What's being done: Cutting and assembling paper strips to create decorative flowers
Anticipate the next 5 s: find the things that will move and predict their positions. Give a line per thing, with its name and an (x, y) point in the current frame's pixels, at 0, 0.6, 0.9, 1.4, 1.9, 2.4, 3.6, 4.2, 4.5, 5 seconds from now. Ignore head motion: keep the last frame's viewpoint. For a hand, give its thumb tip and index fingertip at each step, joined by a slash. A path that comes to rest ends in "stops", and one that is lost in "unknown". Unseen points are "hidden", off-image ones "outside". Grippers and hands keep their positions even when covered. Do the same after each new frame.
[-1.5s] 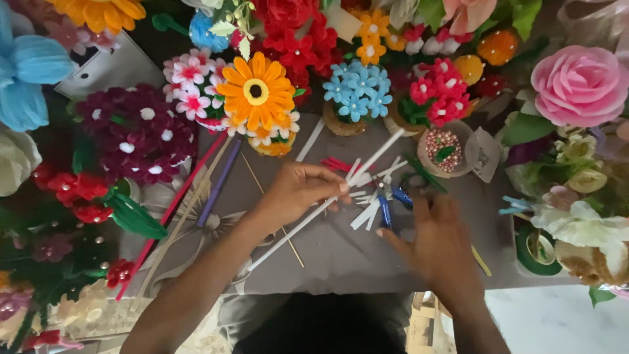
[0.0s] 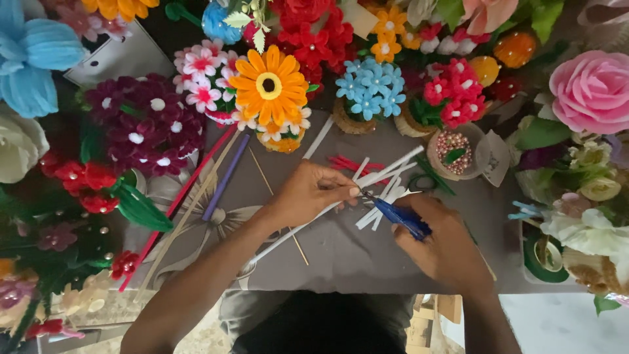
blue-handled cutting pliers: (395, 213) (396, 211) (391, 212) (382, 218) stops
long white pipe cleaner: (303, 225) (304, 223) (314, 229) (352, 237) (368, 208) (353, 195) (343, 198) (340, 201) stops
short white pipe cleaner piece: (392, 166) (393, 162) (383, 154) stops
left hand: (358, 191)/(361, 194) (356, 190)/(359, 186) (349, 168)/(351, 171) (342, 153)/(345, 160) (348, 163)/(356, 162) (353, 161)/(354, 155) (351, 165)/(352, 159) (361, 173)/(363, 164) stops
right hand: (398, 230)/(391, 219) (391, 217)/(395, 208) (387, 227)/(402, 194) (368, 241)/(373, 208) (382, 213)/(376, 207) (358, 185)/(358, 213) (350, 195)/(347, 211) (364, 165)/(365, 155) (365, 167)/(363, 159) (364, 166)/(361, 159)

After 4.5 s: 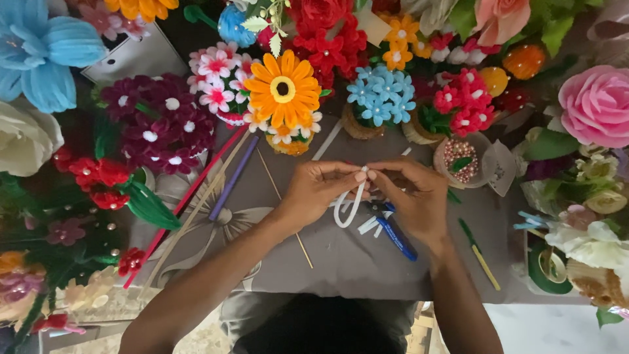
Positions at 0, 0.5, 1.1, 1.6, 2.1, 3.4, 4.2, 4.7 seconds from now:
long white pipe cleaner: (346, 207) (343, 207) (341, 207) (338, 206) (336, 215) (366, 179) (379, 167) (379, 168)
left hand: (368, 176)/(370, 169) (371, 178)/(372, 171) (368, 180)/(370, 174) (365, 183)/(367, 177) (367, 201)/(370, 194) (360, 182)/(373, 178) (358, 176)/(368, 175) (350, 177)/(358, 179)
right hand: (373, 172)/(371, 165) (372, 172)/(369, 165) (373, 180)/(368, 169) (373, 184)/(370, 172) (375, 195)/(371, 191) (387, 173)/(382, 174) (413, 162)/(408, 161) (415, 162)/(408, 163)

